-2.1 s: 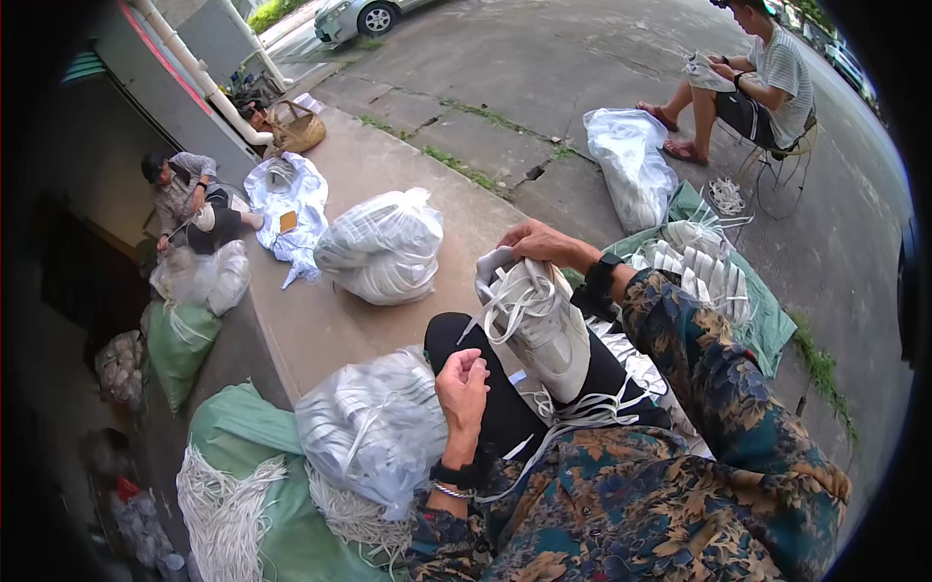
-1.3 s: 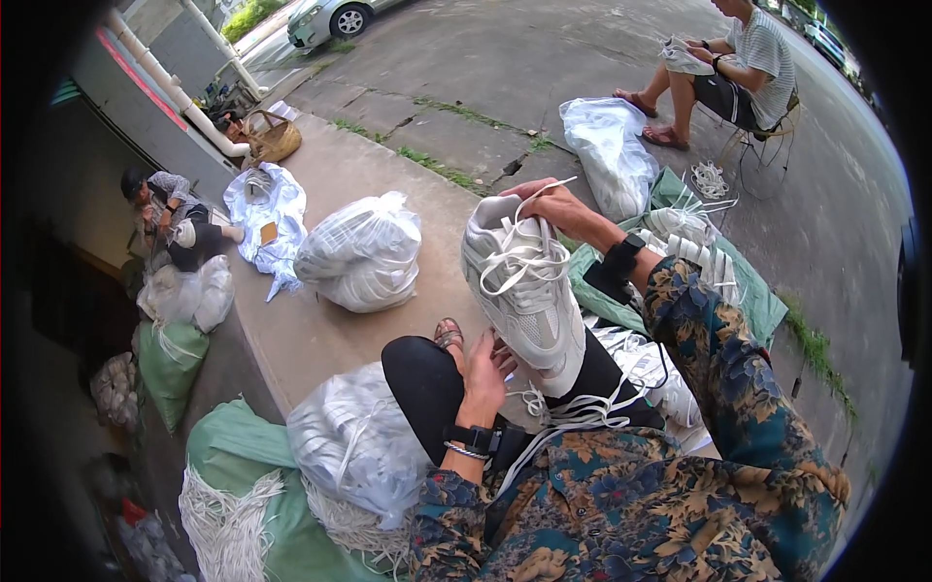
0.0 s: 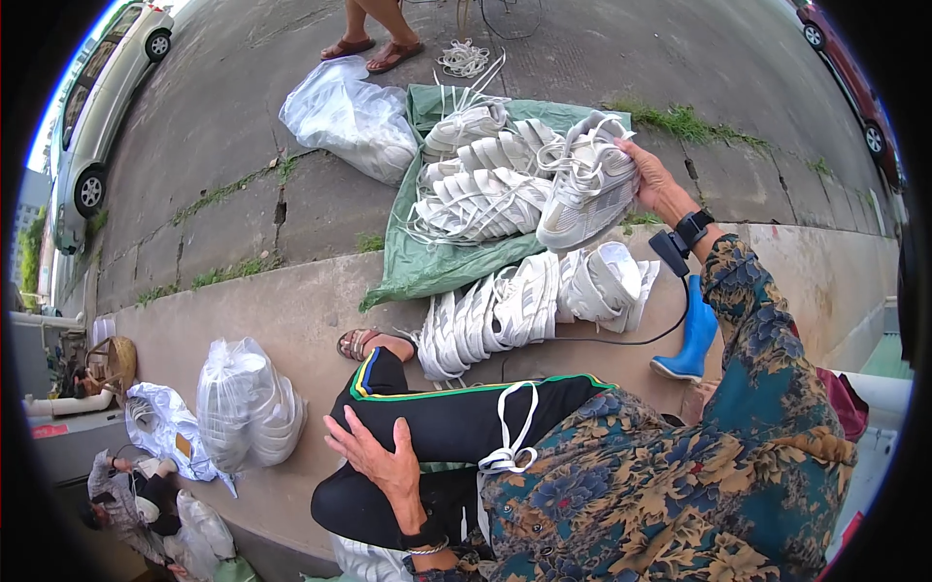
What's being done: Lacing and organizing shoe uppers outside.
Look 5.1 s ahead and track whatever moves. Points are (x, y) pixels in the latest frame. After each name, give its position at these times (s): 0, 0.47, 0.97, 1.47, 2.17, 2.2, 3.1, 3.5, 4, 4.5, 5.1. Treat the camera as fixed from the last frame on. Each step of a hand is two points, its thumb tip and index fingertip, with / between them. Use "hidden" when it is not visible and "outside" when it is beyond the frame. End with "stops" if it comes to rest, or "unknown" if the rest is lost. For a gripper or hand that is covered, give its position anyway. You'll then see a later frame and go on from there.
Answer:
laced white shoe upper: (588, 185) (640, 261) (646, 285) (649, 288) (437, 236) (430, 240) (404, 271) stops
nested stack of laced white shoe uppers: (603, 287) (612, 277) (616, 286) (618, 286) (404, 260) (398, 265) (384, 309) stops
clear plastic bag of shoe uppers: (370, 560) (370, 560) (370, 560) (370, 560) (370, 560) (370, 560) (370, 560) (397, 537) (403, 529) (394, 546) (403, 542)
left hand: (399, 424)/(344, 408) (401, 407)/(348, 387) unknown
right hand: (620, 139)/(609, 144) (627, 293)/(633, 250) (581, 314)/(591, 289) (588, 306)/(599, 294) (407, 306)/(407, 287) (401, 309)/(401, 292) (436, 291)/(432, 274) (469, 302)/(470, 301) (512, 301)/(515, 302) (506, 298)/(504, 299) (390, 432)/(363, 409)

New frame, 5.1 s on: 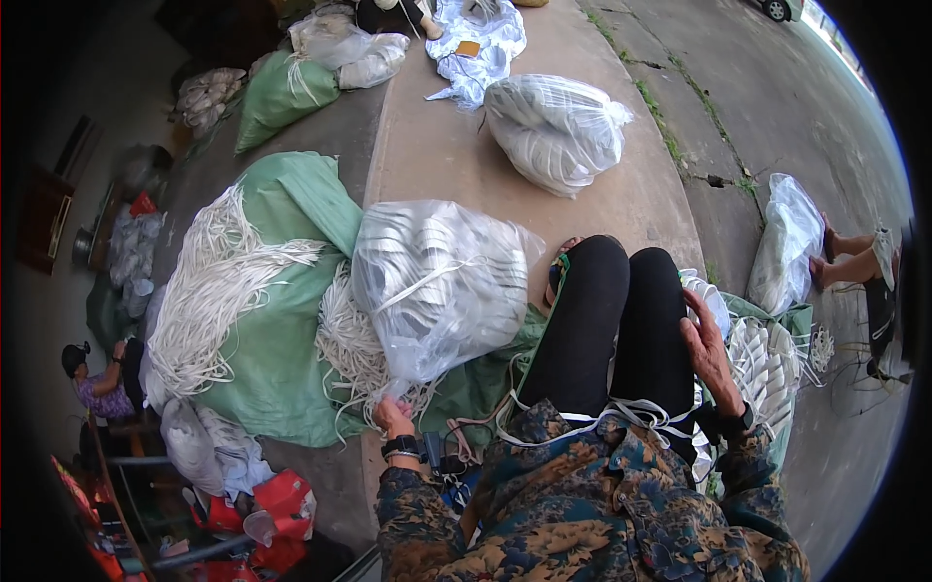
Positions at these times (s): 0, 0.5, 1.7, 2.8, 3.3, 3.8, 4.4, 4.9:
clear plastic bag of shoe uppers: (440, 287) (435, 287) (450, 262) (446, 266) (441, 281) (436, 286) (452, 272) (494, 260)
left hand: (387, 394)/(391, 396) (425, 350)/(413, 344) (487, 317)/(478, 283) (416, 322)/(402, 310) (420, 456)/(417, 456) (419, 363)/(417, 359) (410, 341)/(424, 348) (417, 347)/(412, 338)
right hand: (686, 320)/(685, 291) (661, 341)/(685, 291) (658, 354)/(684, 301) (664, 348)/(688, 300) (668, 344)/(692, 297) (671, 342)/(695, 296) (668, 324)/(681, 284) (504, 344)/(502, 333)

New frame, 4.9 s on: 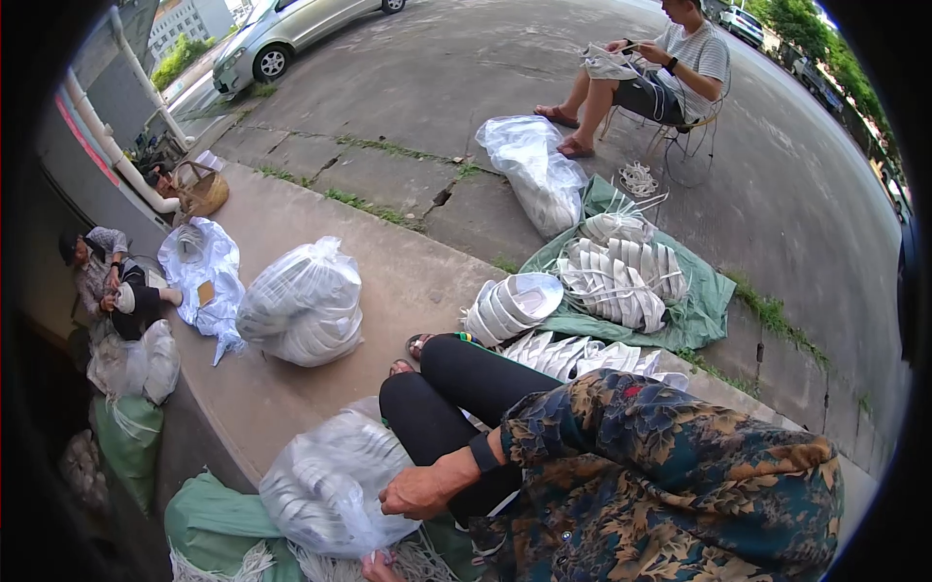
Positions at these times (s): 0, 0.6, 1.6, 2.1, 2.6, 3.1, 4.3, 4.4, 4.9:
clear plastic bag of shoe uppers: (338, 480) (341, 479) (334, 509) (333, 514) (329, 521) (326, 519) (327, 522) (328, 525) (335, 514)
left hand: (388, 551)/(380, 547) (428, 534)/(430, 539) (406, 522)/(393, 511) (412, 523)/(406, 525) (420, 527)/(407, 529) (408, 518)/(402, 523) (412, 515)/(398, 517) (410, 515)/(401, 516) outside
right hand: (412, 511)/(403, 506) (407, 511)/(402, 510) (419, 498)/(419, 493) (403, 491)/(400, 487) (409, 507)/(416, 502) (398, 521)/(394, 503) (351, 471)/(365, 476) (355, 488)/(367, 494) (422, 495)/(422, 498)

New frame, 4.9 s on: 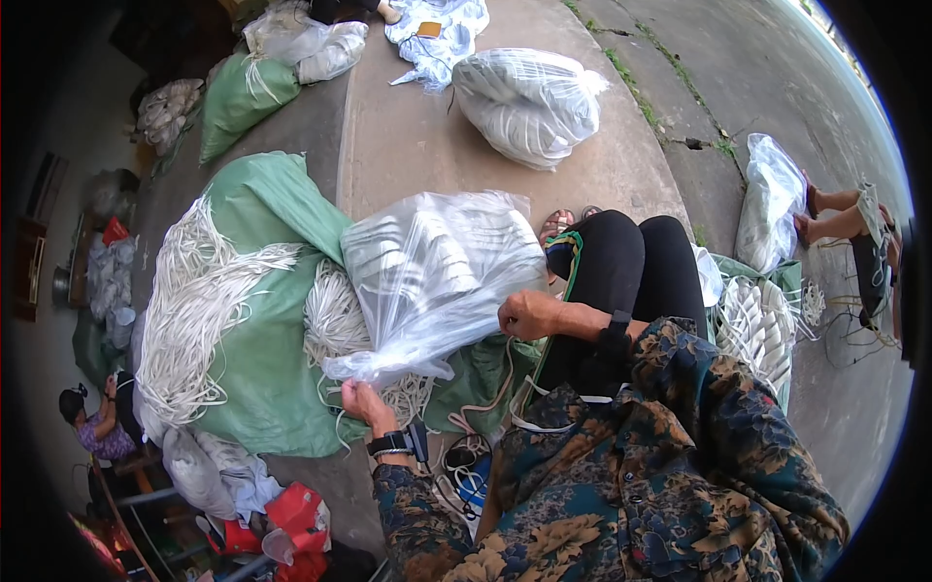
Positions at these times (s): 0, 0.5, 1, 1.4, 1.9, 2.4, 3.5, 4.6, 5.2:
clear plastic bag of shoe uppers: (441, 274) (440, 285) (440, 283) (439, 273) (435, 272) (434, 290) (436, 304) stops
left hand: (360, 380)/(361, 376) (394, 383)/(371, 362) (419, 366)/(413, 364) (454, 336)/(441, 316) (479, 323)/(464, 321) (358, 398)/(353, 391) (529, 392)/(516, 376) (422, 334)/(410, 341) (409, 340)/(398, 342)
right hand: (508, 328)/(503, 331) (507, 322)/(503, 321) (500, 332)/(489, 324) (492, 335)/(495, 322) (493, 341)/(474, 302) (527, 266)/(517, 265) (572, 309)/(557, 315) (572, 320)/(560, 328) (569, 311)/(554, 317)

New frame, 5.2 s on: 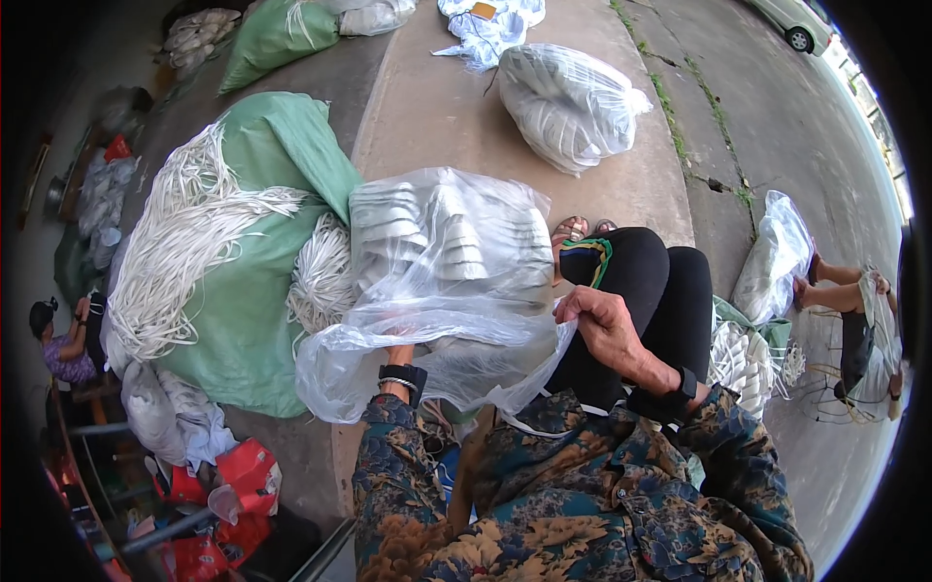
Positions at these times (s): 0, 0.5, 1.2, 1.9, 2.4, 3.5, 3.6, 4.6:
stack of unlaced white shoe uppers: hidden hidden hidden (414, 378) (461, 369) (439, 349) (441, 349) (418, 344)
left hand: (405, 311)/(393, 310) (408, 320)/(400, 319) (422, 321)/(419, 320) (423, 330)/(425, 327) (436, 339)/(443, 335) (419, 313)/(415, 306) (417, 315)/(414, 308) (339, 343)/(338, 334)
right hand: (589, 317)/(575, 320) (575, 324)/(562, 324) (508, 432)/(482, 423) (490, 336)/(488, 298) (466, 396)/(473, 341) (511, 318)/(503, 309) (512, 316)/(503, 308) (484, 359)/(473, 350)

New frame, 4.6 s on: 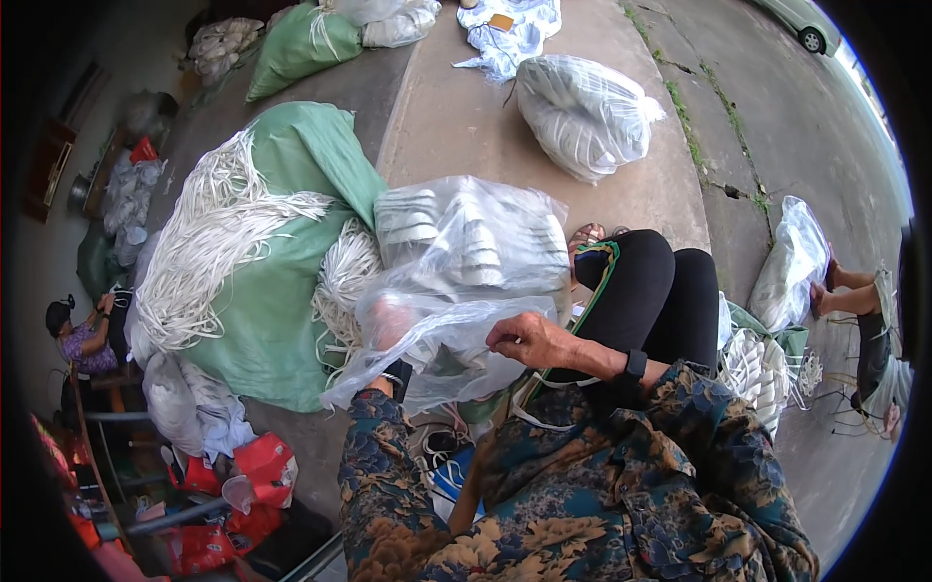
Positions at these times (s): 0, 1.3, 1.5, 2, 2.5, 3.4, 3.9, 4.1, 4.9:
clear plastic bag of shoe uppers: (466, 279) (496, 257) (506, 247) stops
stack of unlaced white shoe uppers: (441, 338) (494, 386) (576, 431) (686, 344) (693, 348) (684, 342) (689, 342) (688, 343) (684, 334)
left hand: (366, 332)/(367, 324) (385, 342)/(416, 326) (500, 351)/(531, 339) (661, 447)/(685, 431) (654, 453)/(669, 433) (666, 454)/(679, 429) (663, 454)/(680, 433) (663, 453)/(679, 433) (657, 425)/(664, 410)
right hand: (501, 350)/(491, 342) (600, 318)/(578, 322) (629, 361)/(597, 364) (730, 317)/(696, 303) (732, 357)/(745, 327) (692, 322)/(693, 310) (704, 317)/(697, 308) (705, 318)/(697, 309) (714, 340)/(708, 314)

